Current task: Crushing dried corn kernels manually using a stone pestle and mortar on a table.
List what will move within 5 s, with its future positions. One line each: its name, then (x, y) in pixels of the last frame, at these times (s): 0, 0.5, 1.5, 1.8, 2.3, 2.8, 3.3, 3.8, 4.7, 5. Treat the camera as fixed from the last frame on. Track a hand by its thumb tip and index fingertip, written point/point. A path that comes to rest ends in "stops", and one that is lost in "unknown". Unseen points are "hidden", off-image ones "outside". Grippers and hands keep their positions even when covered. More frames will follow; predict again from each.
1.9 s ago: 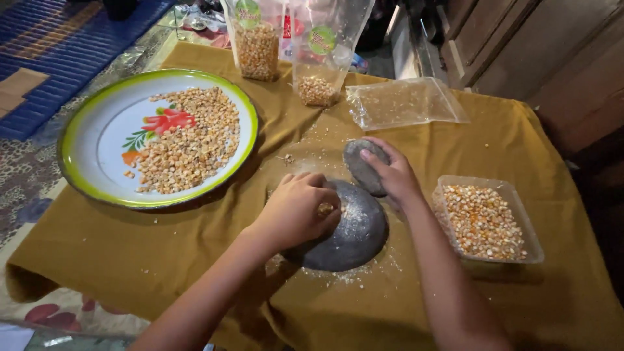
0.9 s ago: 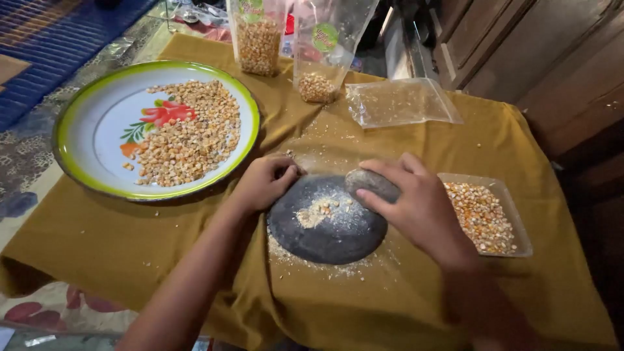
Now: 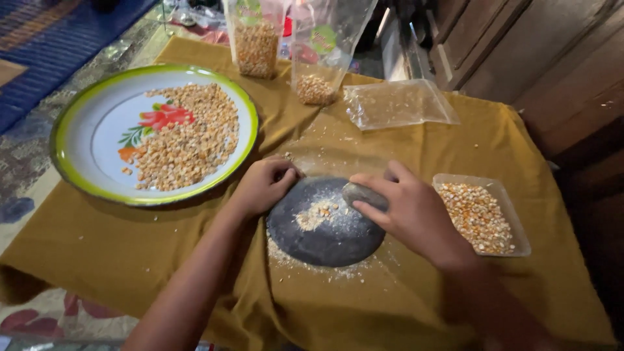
small grey stone pestle: (366, 198) (358, 198) (359, 191) (377, 168) (374, 158) (372, 158) (373, 157) (370, 158) (371, 158) (368, 163)
left hand: (295, 172)/(300, 175) (296, 172)/(299, 175) (296, 172)/(299, 175) (296, 173)/(300, 176) (304, 180)/(311, 175) (340, 211)/(335, 205) (318, 194)/(314, 188) (175, 179)/(168, 188) (335, 214)/(337, 212) (305, 176)/(305, 174)
right hand: (356, 205)/(353, 181) (350, 206)/(347, 181) (350, 201)/(348, 175) (362, 172)/(364, 141) (367, 146)/(375, 131) (363, 148)/(369, 131) (364, 145)/(370, 130) (371, 144)/(372, 130) (362, 148)/(370, 131) (358, 157)/(366, 139)

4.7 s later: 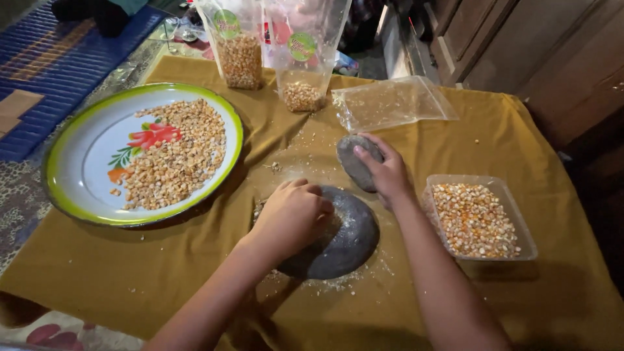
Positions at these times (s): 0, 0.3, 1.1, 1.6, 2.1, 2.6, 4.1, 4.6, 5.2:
small grey stone pestle: (359, 162) (357, 167) (343, 198) (334, 204) (337, 199) (336, 203) (339, 191) (354, 158) (350, 161)
left hand: (325, 222)/(327, 220) (292, 184)/(293, 182) (279, 181)/(282, 179) (278, 180)/(281, 180) (279, 180)/(281, 181) (278, 181)/(281, 181) (279, 181)/(281, 181) (278, 181)/(284, 176) (325, 223)/(320, 219)
right hand: (349, 152)/(357, 134) (346, 162)/(354, 142) (334, 207)/(331, 182) (328, 215)/(320, 190) (331, 209)/(325, 185) (331, 211)/(326, 188) (330, 205)/(326, 179) (341, 142)/(354, 133) (340, 150)/(350, 140)

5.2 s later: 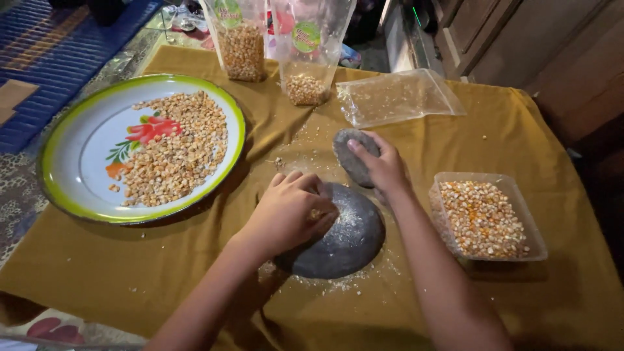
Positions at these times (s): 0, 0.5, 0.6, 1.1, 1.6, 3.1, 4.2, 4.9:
small grey stone pestle: (356, 157) (361, 169) (354, 179) (345, 195) (357, 184) (368, 162) (368, 165) (364, 166)
left hand: (331, 220)/(326, 216) (284, 189)/(290, 186) (274, 185)/(280, 182) (275, 187)/(279, 186) (275, 186)/(277, 191) (306, 199)/(309, 198) (323, 221)/(315, 216) (329, 213)/(325, 213)
right hand: (346, 146)/(356, 134) (351, 171)/(352, 141) (347, 186)/(344, 156) (335, 205)/(333, 175) (346, 191)/(348, 164) (362, 145)/(369, 132) (362, 147)/(368, 133) (359, 150)/(366, 134)

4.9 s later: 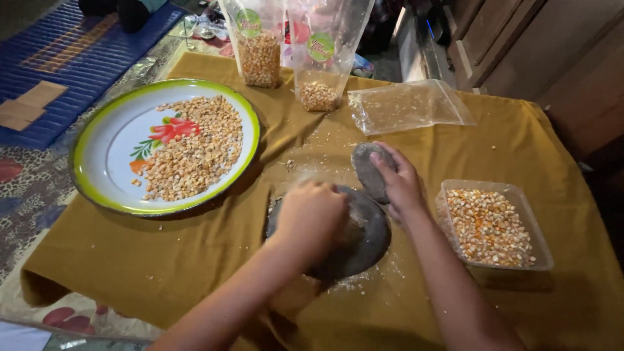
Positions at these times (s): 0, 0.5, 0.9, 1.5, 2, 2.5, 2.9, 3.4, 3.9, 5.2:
small grey stone pestle: (372, 172) (375, 177) (368, 186) (355, 200) (356, 205) (350, 218) (349, 218) (358, 203) (359, 192) (346, 199)
left hand: (337, 216)/(333, 216) (297, 178)/(301, 177) stops
right hand: (368, 156)/(375, 142) (365, 161)/(375, 145) (357, 198)/(359, 166) (348, 212)/(342, 184) (350, 217)/(344, 187) (345, 229)/(338, 203) (342, 232)/(330, 210) (348, 215)/(347, 190) (342, 207)/(353, 185) (339, 210)/(333, 182)

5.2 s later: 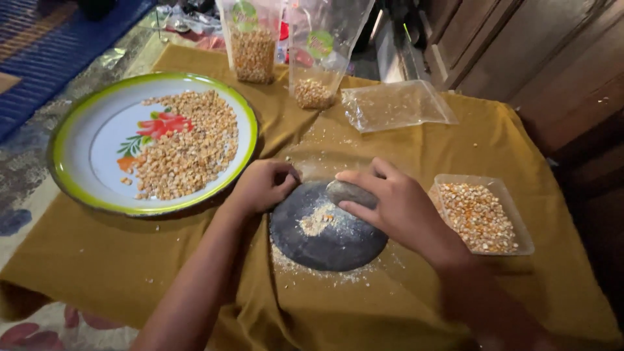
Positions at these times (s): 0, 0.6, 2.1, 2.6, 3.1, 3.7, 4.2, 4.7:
small grey stone pestle: (352, 195) (359, 180) (366, 163) (365, 165) (368, 163) (365, 165) (364, 165) (375, 169)
left hand: (295, 178)/(300, 178) (294, 179)/(299, 180) (336, 212)/(333, 207) (177, 166)/(167, 164) (261, 197)/(266, 187) (330, 224)/(326, 227) (335, 202)/(331, 205) (309, 177)/(314, 179)
right hand: (345, 206)/(339, 179) (348, 194)/(348, 161) (358, 156)/(365, 137) (361, 154)/(365, 138) (359, 157)/(367, 138) (355, 158)/(363, 139) (356, 158)/(363, 139) (360, 167)/(366, 141)

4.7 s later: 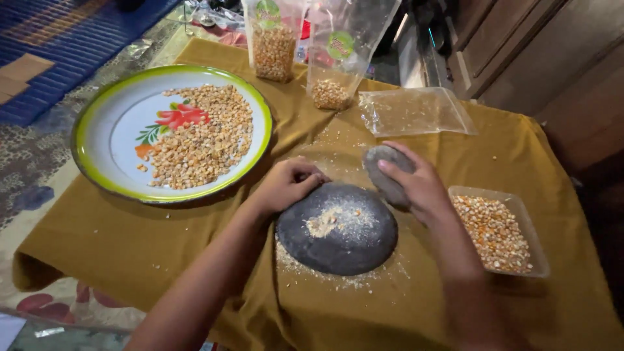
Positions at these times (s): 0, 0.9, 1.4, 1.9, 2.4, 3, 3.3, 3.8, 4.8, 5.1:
small grey stone pestle: (389, 175) (381, 198) (372, 195) (373, 195) (371, 196) (368, 200) (369, 195) (368, 195) (382, 193) (386, 198)
left hand: (320, 177)/(326, 180) (323, 177)/(325, 180) (322, 177)/(329, 180) (322, 177)/(328, 180) (323, 175)/(329, 177) (323, 175)/(326, 178) (303, 212)/(302, 206) (271, 266)/(268, 263) (360, 220)/(357, 220) (334, 187)/(337, 184)
right hand: (373, 171)/(381, 145) (366, 211)/(361, 184) (361, 209)/(356, 181) (360, 212)/(354, 181) (358, 211)/(356, 186) (359, 204)/(355, 179) (359, 201)/(358, 175) (359, 202)/(360, 171) (371, 197)/(374, 168) (377, 205)/(379, 176)

